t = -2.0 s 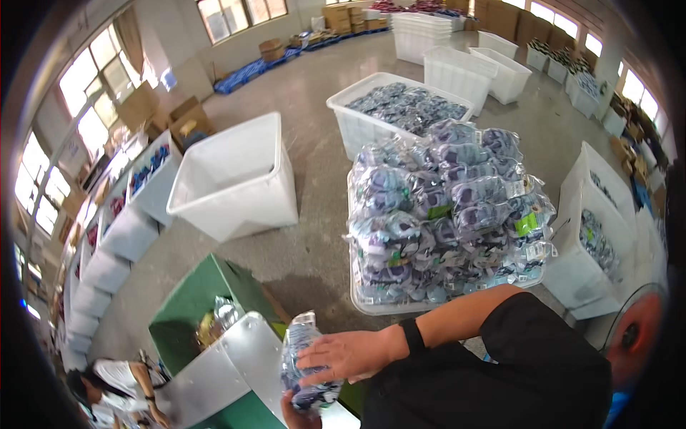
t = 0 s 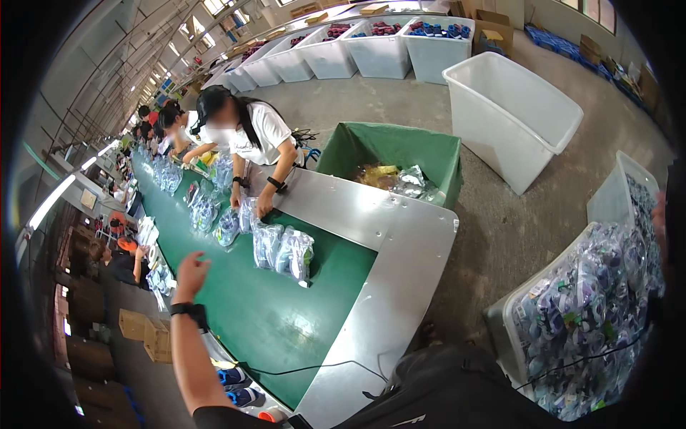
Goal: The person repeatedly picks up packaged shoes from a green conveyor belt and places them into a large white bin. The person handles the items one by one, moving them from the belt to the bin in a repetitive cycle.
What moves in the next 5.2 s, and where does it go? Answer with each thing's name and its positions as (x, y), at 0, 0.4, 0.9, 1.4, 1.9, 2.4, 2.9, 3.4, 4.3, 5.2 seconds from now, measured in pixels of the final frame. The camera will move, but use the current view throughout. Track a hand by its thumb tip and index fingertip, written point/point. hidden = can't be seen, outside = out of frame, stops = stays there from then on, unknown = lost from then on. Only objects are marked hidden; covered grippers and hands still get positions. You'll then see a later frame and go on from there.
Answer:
bagged pair of purple and blue shoes: (296, 255) (296, 255) (317, 260) (360, 271) (396, 287) (490, 331) (632, 266) hidden hidden hidden
bagged pair of purple and blue shoes: (267, 246) (267, 246) (267, 246) (267, 246) (267, 246) (267, 246) (267, 246) (267, 246) (307, 272) (352, 287)
left hand: (208, 264)/(203, 255) (297, 268)/(290, 264) (347, 276)/(327, 272) (340, 276)/(355, 275) (359, 282)/(380, 275) (429, 290)/(453, 311) (372, 270)/(384, 274) (306, 284)/(306, 284) (301, 276)/(285, 284) (341, 288)/(329, 291)
right hand: (646, 228)/(650, 200) (542, 311)/(545, 288) (500, 325)/(500, 305) (498, 331)/(500, 313) (484, 323)/(490, 291) (509, 342)/(526, 306) (615, 290)/(627, 278) (582, 310)/(592, 293) (539, 337)/(544, 323) (508, 331)/(513, 318)

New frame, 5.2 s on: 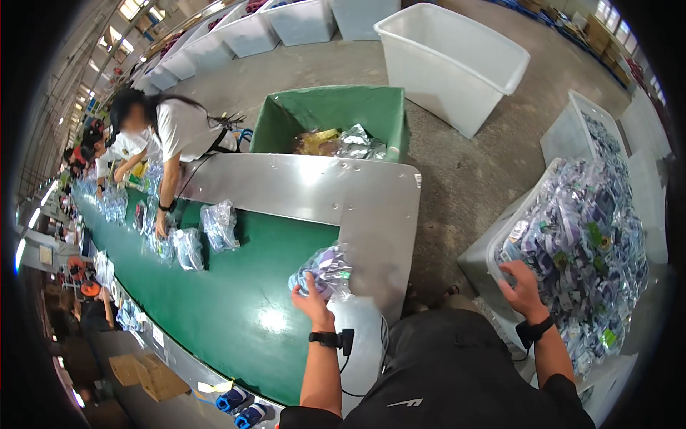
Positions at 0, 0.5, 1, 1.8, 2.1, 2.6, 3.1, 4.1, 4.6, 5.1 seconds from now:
bagged pair of purple and blue shoes: (323, 273) (380, 271) (527, 306) (606, 242) (601, 253) (605, 241) (616, 245) hidden hidden hidden
bagged pair of purple and blue shoes: (220, 225) (220, 225) (220, 225) (220, 225) (220, 225) (220, 225) (220, 225) (220, 225) (220, 225) (272, 235)
left hand: (310, 276)/(298, 281) (339, 284)/(359, 279) (470, 301)/(471, 288) (429, 291)/(430, 283) (394, 284)/(394, 277) (378, 280)/(379, 272) (377, 280)/(376, 272) (278, 307)/(270, 297) (252, 257)/(245, 256) (266, 241)/(260, 247)
right hand: (503, 282)/(505, 269) (483, 305)/(491, 271) (540, 316)/(558, 279) (572, 266)/(589, 248) (573, 275)/(592, 253) (592, 265)/(607, 250) (591, 257)/(603, 236) (566, 271)/(571, 256) (532, 273)/(533, 257) (525, 286)/(525, 272)

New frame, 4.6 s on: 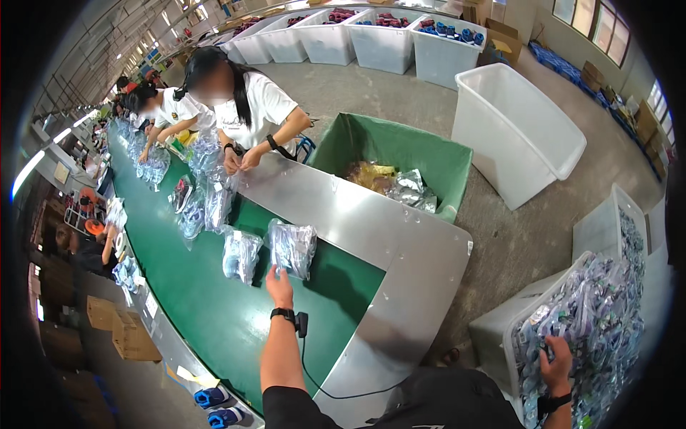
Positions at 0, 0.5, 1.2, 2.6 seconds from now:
bagged pair of purple and blue shoes: (292, 248) (302, 249) (384, 313) hidden
left hand: (283, 269)/(274, 266) (300, 259)/(291, 261) (361, 321)/(342, 303) (525, 368)/(520, 356)
right hand: (544, 355)/(549, 342) (534, 365)/(538, 353) (517, 361)/(522, 347) unknown

